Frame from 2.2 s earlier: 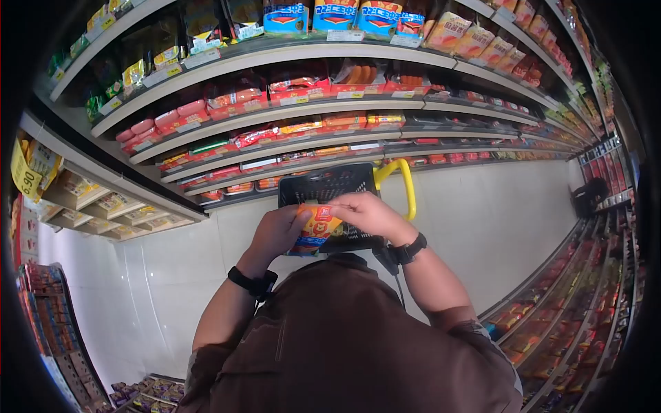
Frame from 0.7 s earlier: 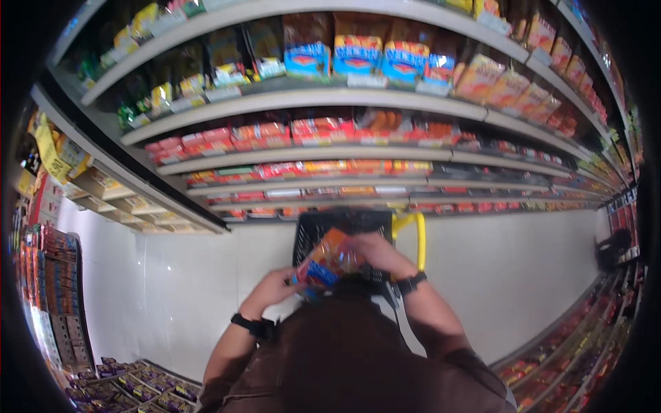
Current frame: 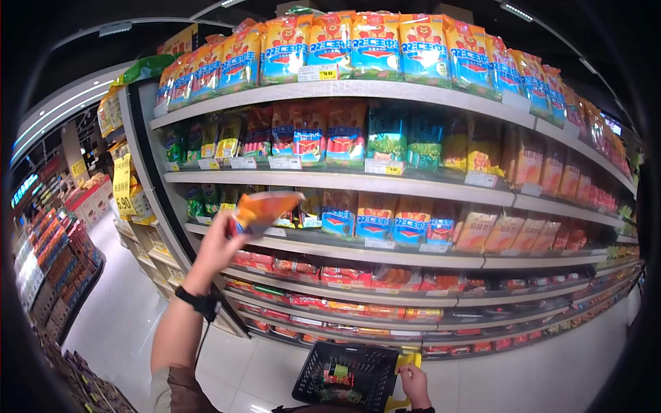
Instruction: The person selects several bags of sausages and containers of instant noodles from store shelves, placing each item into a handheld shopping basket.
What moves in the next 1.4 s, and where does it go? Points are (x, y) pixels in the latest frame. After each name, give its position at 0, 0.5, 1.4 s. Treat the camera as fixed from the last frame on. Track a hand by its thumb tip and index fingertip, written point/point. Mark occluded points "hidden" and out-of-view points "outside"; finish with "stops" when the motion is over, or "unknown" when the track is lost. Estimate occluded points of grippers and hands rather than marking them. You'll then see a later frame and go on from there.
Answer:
orange and blue sausage bag: (264, 212) (252, 126) (274, 133)
black shopping basket with yellow handle: (346, 378) (349, 364) (349, 361)
left hand: (246, 236)/(240, 216) (245, 139)/(240, 123) (269, 140)/(260, 140)
right hand: (402, 369)/(403, 366) (390, 378)/(389, 379) (396, 375)/(397, 376)

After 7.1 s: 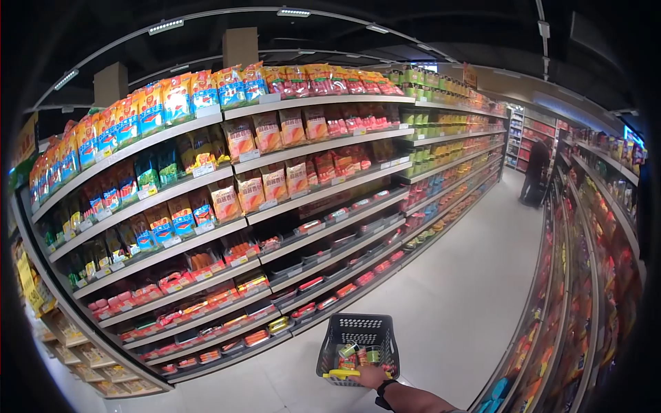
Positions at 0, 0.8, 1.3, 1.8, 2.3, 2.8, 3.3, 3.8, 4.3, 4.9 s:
black shopping basket with yellow handle: hidden hidden (362, 311) (367, 306) (377, 272) (391, 259) (400, 263) (391, 266) (394, 264) (407, 261)

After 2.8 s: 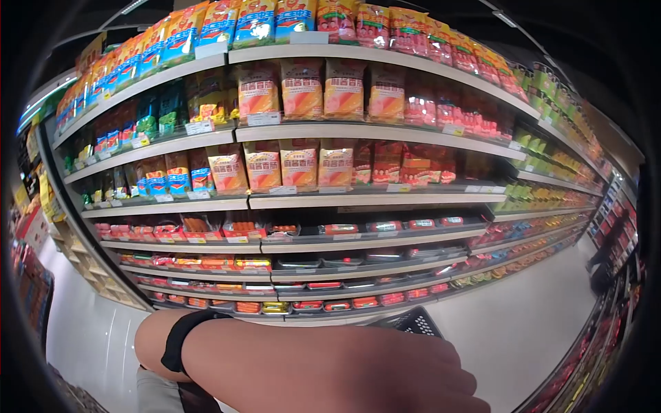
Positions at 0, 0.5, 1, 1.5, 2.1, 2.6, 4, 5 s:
black shopping basket with yellow handle: (413, 323) (422, 332) (409, 326) (414, 324) (436, 323) (458, 315) (461, 305) (458, 307)
left hand: outside (418, 395)/(406, 355) (305, 160)/(292, 166) (320, 111)/(320, 112) (388, 99)/(382, 85) (386, 92)/(369, 79) (387, 69)/(383, 79) (393, 67)/(394, 68)
right hand: (374, 356)/(380, 359) (375, 356)/(382, 360) (388, 349)/(396, 352) (393, 344)/(400, 346) (413, 337)/(421, 334) (425, 324)/(429, 326) (433, 320)/(437, 320) (432, 321)/(437, 322)

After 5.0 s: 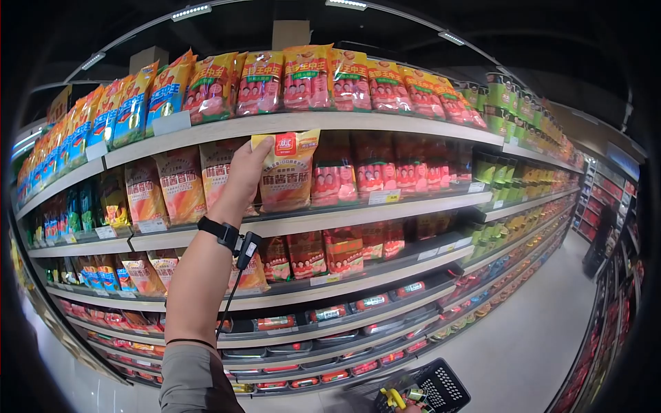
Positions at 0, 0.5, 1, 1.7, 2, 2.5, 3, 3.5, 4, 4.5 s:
black shopping basket with yellow handle: (423, 390) (427, 388) (429, 388) (427, 395) (426, 397) (398, 409) outside stops
yellow and pink sesame sausage bag: (286, 170) (287, 166) (279, 135) (305, 348) (264, 372) outside outside outside outside (396, 410)
left hand: (269, 139)/(277, 137) (266, 130)/(275, 131) (240, 98)/(252, 99) (288, 326)/(294, 324) (246, 364)/(248, 359) (211, 407)/(213, 409) outside outside outside outside
right hand: (395, 406)/(403, 404) (397, 405)/(402, 400) (395, 406)/(403, 401) (397, 403)/(400, 403) (398, 407)/(405, 404) outside outside outside outside (402, 411)/outside

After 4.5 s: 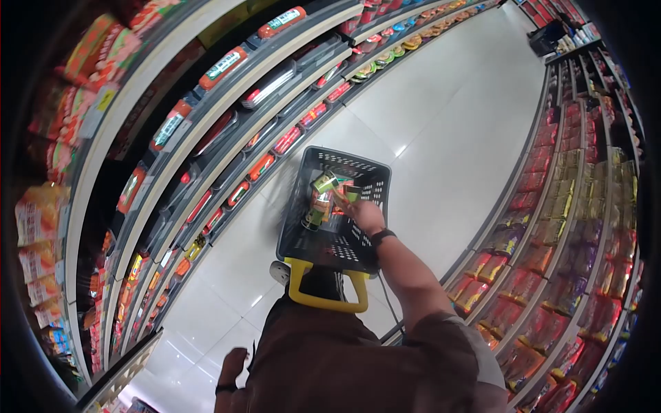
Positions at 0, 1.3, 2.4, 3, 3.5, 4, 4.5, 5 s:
black shopping basket with yellow handle: (336, 210) (336, 209) (306, 262) (326, 227) (339, 214) (334, 206) (323, 211) (323, 209)
left hand: (244, 355)/(246, 352) (235, 355)/(237, 351) (211, 350)/(213, 347) (83, 325)/(84, 319) unknown
right hand: (348, 207)/(353, 210) (341, 236)/(344, 231) (305, 300)/(321, 299) (318, 257)/(327, 261) (319, 248)/(327, 250) (322, 239)/(330, 242) stops

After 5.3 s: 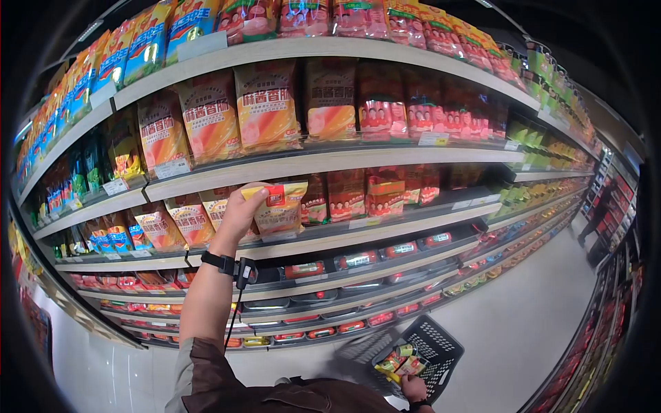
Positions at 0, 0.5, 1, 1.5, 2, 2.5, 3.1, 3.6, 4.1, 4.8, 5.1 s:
yellow and pink sesame sausage bag: (278, 208) (279, 205) (275, 205) (313, 300) (357, 356) (359, 369) (363, 363) (423, 343) (418, 371) (393, 389) (403, 381)
left hand: (265, 190)/(270, 188) (266, 184)/(269, 181) (241, 166)/(247, 163) (305, 271)/(310, 271) (359, 347)/(360, 346) (358, 359)/(360, 357) (356, 361)/(361, 356) (345, 364)/(346, 365) (334, 390)/(331, 390) outside outside
right hand: (405, 375)/(406, 381) (405, 375)/(406, 381) (405, 375)/(406, 381) (397, 383)/(397, 388) (397, 358)/(394, 359) (370, 370)/(369, 368) (381, 363)/(382, 362) (445, 351)/(443, 353) (428, 371)/(427, 377) (400, 390)/(401, 393) (418, 382)/(417, 381)

